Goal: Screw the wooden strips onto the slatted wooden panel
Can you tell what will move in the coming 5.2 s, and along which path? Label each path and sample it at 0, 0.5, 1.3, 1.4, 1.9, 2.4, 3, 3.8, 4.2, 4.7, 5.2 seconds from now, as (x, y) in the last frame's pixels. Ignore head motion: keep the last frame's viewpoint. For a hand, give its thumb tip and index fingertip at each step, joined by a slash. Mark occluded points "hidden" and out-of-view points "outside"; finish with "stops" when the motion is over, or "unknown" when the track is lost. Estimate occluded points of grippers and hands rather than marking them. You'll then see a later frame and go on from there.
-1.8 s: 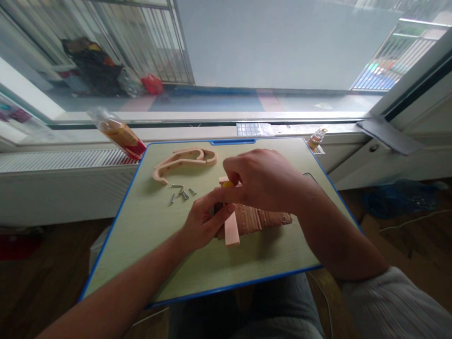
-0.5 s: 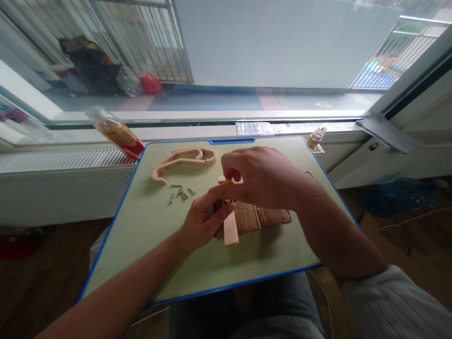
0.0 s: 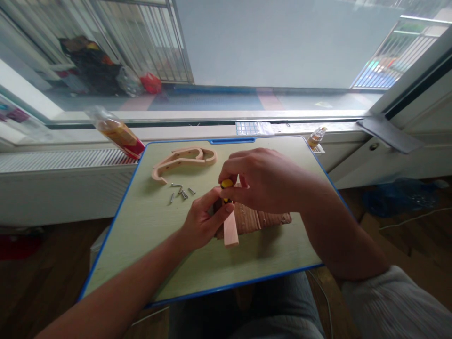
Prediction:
curved wooden strip with two holes: (230, 220) (230, 220) (229, 220) (230, 220) (230, 220) (230, 220) (227, 227) (233, 230) stops
left hand: (232, 206)/(232, 203) (231, 207)/(231, 200) (231, 208)/(227, 207) (231, 208)/(228, 205) (230, 209)/(231, 200) (231, 207)/(230, 204) (234, 211)/(230, 205) (237, 213)/(234, 203) (234, 207)/(228, 213) (235, 209)/(234, 208) (236, 209)/(234, 208)
right hand: (225, 190)/(227, 191) (213, 189)/(227, 186) (226, 189)/(226, 189) (228, 188)/(226, 188) (210, 190)/(223, 187) (234, 193)/(227, 194) (222, 193)/(233, 189) (213, 198)/(229, 195) (233, 200)/(221, 196) (219, 197)/(233, 191) (225, 199)/(234, 196)

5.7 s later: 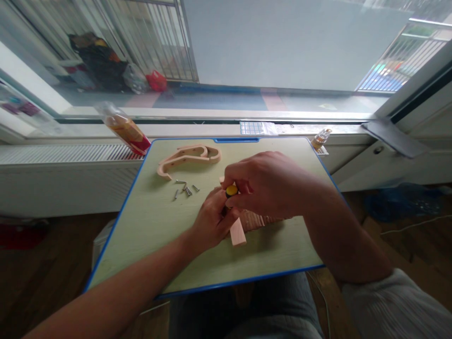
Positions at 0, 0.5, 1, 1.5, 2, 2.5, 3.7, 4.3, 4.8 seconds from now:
yellow and black screwdriver: (231, 192) (232, 189) (226, 189) (272, 153) (268, 163) (272, 162) (277, 203) (279, 211) (275, 202)
curved wooden strip with two holes: (236, 226) (235, 225) (234, 225) (233, 210) (232, 208) (232, 208) (234, 215) stops
curved wooden strip with two holes: (177, 158) (177, 158) (177, 158) (177, 158) (186, 158) (188, 150) (251, 195) (255, 206) (251, 197)
left hand: (239, 206)/(239, 205) (239, 206)/(241, 202) (237, 207)/(236, 204) (226, 201)/(226, 193) (184, 164)/(180, 159) (188, 154)/(185, 149) (234, 187)/(232, 181) (230, 184)/(230, 179) (227, 185)/(229, 182)
right hand: (237, 196)/(237, 195) (228, 192)/(237, 188) (219, 200)/(237, 197) (259, 159)/(258, 158) (261, 166)/(257, 162) (263, 164)/(259, 159) (270, 206)/(269, 200) (270, 229)/(269, 213) (270, 216)/(266, 212)

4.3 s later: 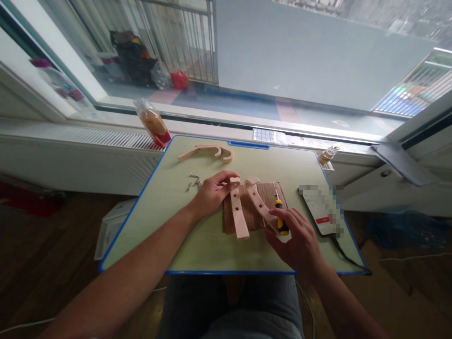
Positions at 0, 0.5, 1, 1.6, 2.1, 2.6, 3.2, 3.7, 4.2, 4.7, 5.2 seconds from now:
yellow and black screwdriver: (280, 215) (278, 206) (275, 206) (256, 218) (259, 215) (256, 218) (257, 216) (258, 216) (289, 217) (290, 215) (297, 216)
curved wooden strip with two holes: (237, 210) (237, 210) (237, 210) (237, 211) (234, 210) (232, 214) (232, 213) (232, 213) (236, 219) stops
curved wooden strip with two holes: (260, 206) (258, 198) (252, 198) (248, 201) (250, 205) (249, 210) (249, 209) (250, 210) (253, 215) stops
left hand: (239, 184)/(239, 179) (236, 185)/(237, 182) (235, 186)/(236, 183) (235, 185)/(236, 183) (235, 185)/(236, 184) (234, 188)/(235, 187) (233, 189)/(234, 186) (232, 191)/(234, 185) (202, 171)/(206, 166) (209, 183)/(209, 182) (209, 180)/(207, 181)
right hand: (270, 229)/(270, 215) (271, 218)/(269, 213) (268, 220)/(266, 209) (257, 230)/(248, 219) (257, 230)/(248, 214) (254, 234)/(246, 217) (253, 231)/(246, 216) (255, 234)/(248, 215) (278, 231)/(277, 212) (281, 225)/(283, 212) (288, 222)/(290, 209)

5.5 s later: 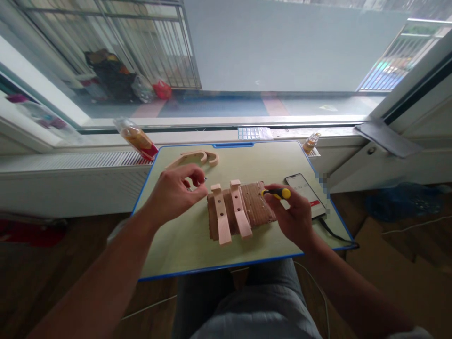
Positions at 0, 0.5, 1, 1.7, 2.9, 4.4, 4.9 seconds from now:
yellow and black screwdriver: (279, 193) (256, 185) (250, 190) (247, 196) (241, 201) (249, 177) (236, 174)
small metal screw: (206, 186) (236, 191) (235, 193) (237, 199) hidden (237, 194) hidden
left hand: (204, 186)/(203, 184) (234, 198)/(234, 195) (236, 197)/(237, 194) (236, 203)/(233, 197) (236, 208)/(234, 198) (235, 197)/(236, 199) (235, 196)/(235, 198)
right hand: (267, 197)/(266, 191) (240, 193)/(240, 190) (238, 196)/(237, 193) (242, 200)/(238, 196) (242, 203)/(236, 195) (243, 176)/(247, 178) (231, 180)/(236, 180)

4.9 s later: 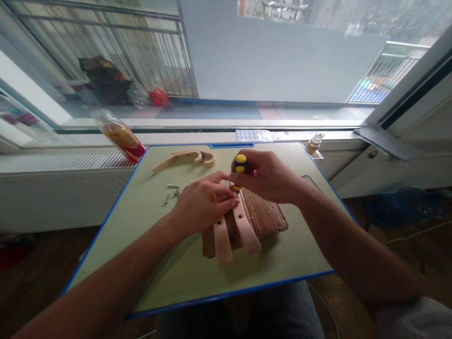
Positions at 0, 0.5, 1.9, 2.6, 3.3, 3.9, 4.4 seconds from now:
right hand: (233, 177)/(240, 178) (233, 173)/(243, 169) (236, 175)/(236, 173) (238, 180)/(237, 179) (241, 185)/(235, 179) (238, 180)/(237, 180) (238, 182)/(236, 179)

